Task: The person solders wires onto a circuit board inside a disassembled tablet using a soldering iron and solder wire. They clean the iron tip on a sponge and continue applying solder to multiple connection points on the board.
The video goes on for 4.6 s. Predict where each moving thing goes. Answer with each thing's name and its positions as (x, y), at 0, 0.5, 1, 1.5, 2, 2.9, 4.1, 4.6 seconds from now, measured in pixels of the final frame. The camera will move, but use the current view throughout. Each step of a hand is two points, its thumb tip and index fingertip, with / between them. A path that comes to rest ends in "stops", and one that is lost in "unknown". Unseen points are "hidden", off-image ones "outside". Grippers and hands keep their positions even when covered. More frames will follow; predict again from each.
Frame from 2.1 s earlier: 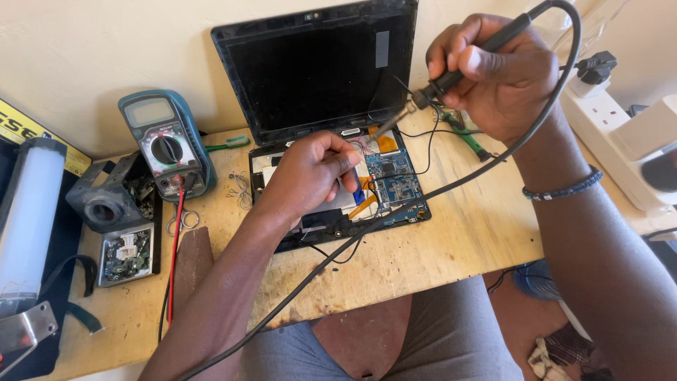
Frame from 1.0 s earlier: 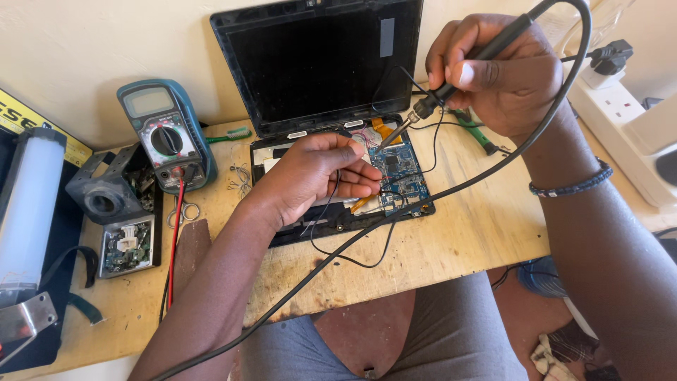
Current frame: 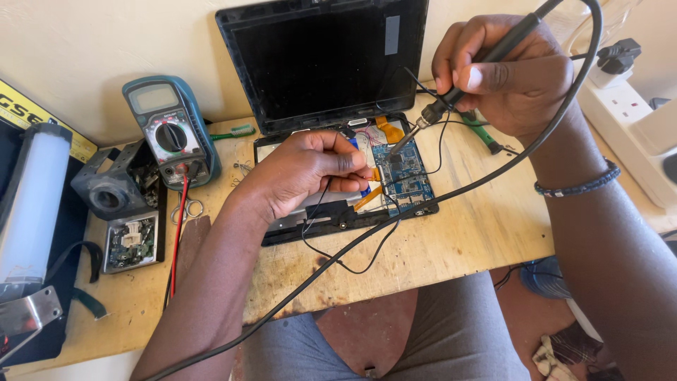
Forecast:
black soldering iron: (455, 95) (456, 97) (459, 87) (457, 55) (456, 60) stops
thin black wire: (336, 260) (341, 261) (345, 255) (322, 241) (324, 240) (331, 258) (347, 262) (336, 260)
left hand: (361, 154)/(362, 160) (361, 158)/(362, 159) (349, 136)/(359, 151) (337, 121)/(343, 125) (345, 142)/(348, 109) (372, 159)/(381, 154) (381, 161)/(393, 163) (386, 166)/(390, 171)
right hand: (467, 74)/(468, 85) (470, 76)/(468, 87) (479, 58)/(475, 72) (484, 46)/(486, 47) (481, 50)/(484, 54) stops

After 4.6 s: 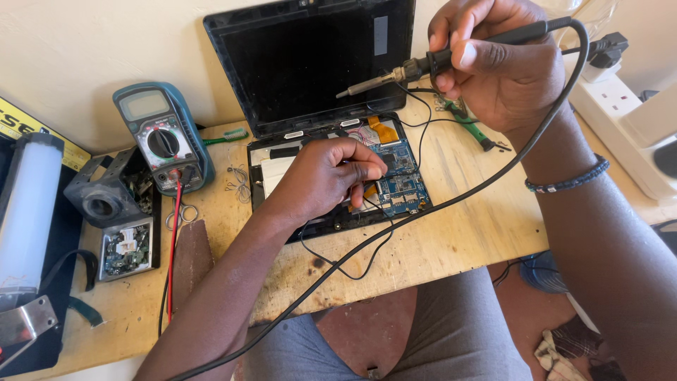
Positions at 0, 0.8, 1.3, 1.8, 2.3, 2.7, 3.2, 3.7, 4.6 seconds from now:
black soldering iron: (441, 60) (438, 73) (431, 90) (434, 97) (435, 100) (436, 100) (432, 108) stops
thin black wire: (330, 262) (338, 260) (341, 261) (343, 266) stops
left hand: (377, 167)/(382, 172) (356, 150)/(363, 157) (341, 144)/(355, 150) (350, 153)/(356, 160) (348, 152)/(348, 156) (348, 154)/(350, 157) stops
right hand: (461, 52)/(468, 52) (451, 70)/(460, 54) (435, 97)/(444, 80) (440, 97)/(444, 82) (440, 104)/(443, 87) (439, 104)/(442, 88) (433, 111)/(438, 95) (431, 114)/(437, 99) (429, 117)/(437, 101)

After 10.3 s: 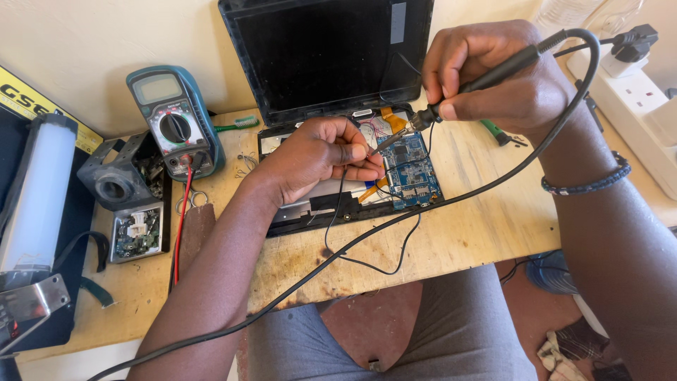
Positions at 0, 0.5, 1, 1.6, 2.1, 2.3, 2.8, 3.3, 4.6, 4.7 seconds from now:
black soldering iron: (447, 104) (448, 104) (451, 101) (451, 101) (452, 101) (452, 102) (453, 100) (457, 93) (458, 75) (458, 75)
thin black wire: (353, 260) (353, 261) (352, 260) (352, 260) (352, 260) (352, 260) (352, 258) (350, 258) (339, 260) (339, 260)
left hand: (363, 142)/(368, 147) (364, 143)/(369, 146) (362, 141)/(369, 145) (362, 141)/(370, 146) (363, 142)/(369, 147) (364, 142)/(369, 145) (360, 138)/(366, 144) (361, 135)/(367, 143) (366, 170)/(364, 164) (367, 186)/(369, 167)
right hand: (444, 115)/(458, 97) (444, 114)/(457, 96) (447, 113)/(463, 99) (447, 114)/(464, 99) (449, 113)/(464, 99) (449, 113)/(464, 99) (452, 111)/(468, 97) (459, 104)/(473, 83) (462, 78)/(483, 59) (461, 78)/(482, 58)

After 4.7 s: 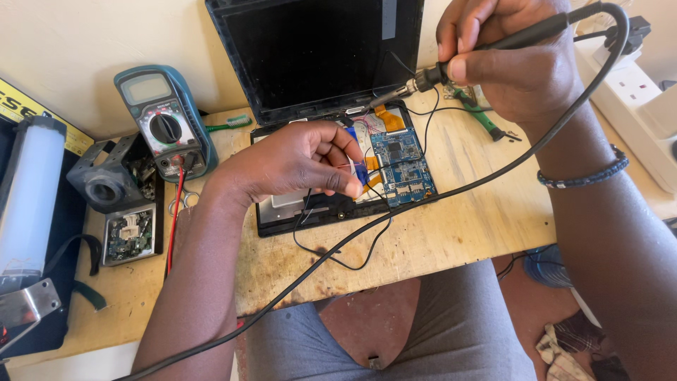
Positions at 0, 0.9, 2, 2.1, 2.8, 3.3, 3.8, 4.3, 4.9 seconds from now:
black soldering iron: (449, 70) (449, 71) (448, 73) (448, 75) (448, 85) (444, 90) (434, 100) stops
thin black wire: (332, 259) (325, 247) (322, 244) (322, 244) (321, 245) (326, 248) stops
left hand: (360, 184)/(361, 164) (353, 160)/(353, 146) (354, 148)/(351, 147) (357, 149)/(354, 151) (358, 147)/(355, 147) (357, 147)/(351, 145) stops
right hand: (452, 72)/(472, 52) (456, 73)/(472, 48) (453, 75)/(469, 50) (450, 78)/(468, 52) (441, 92)/(460, 78) (443, 100)/(461, 86) (429, 106)/(445, 90) (424, 108)/(439, 93) (421, 107)/(439, 94)

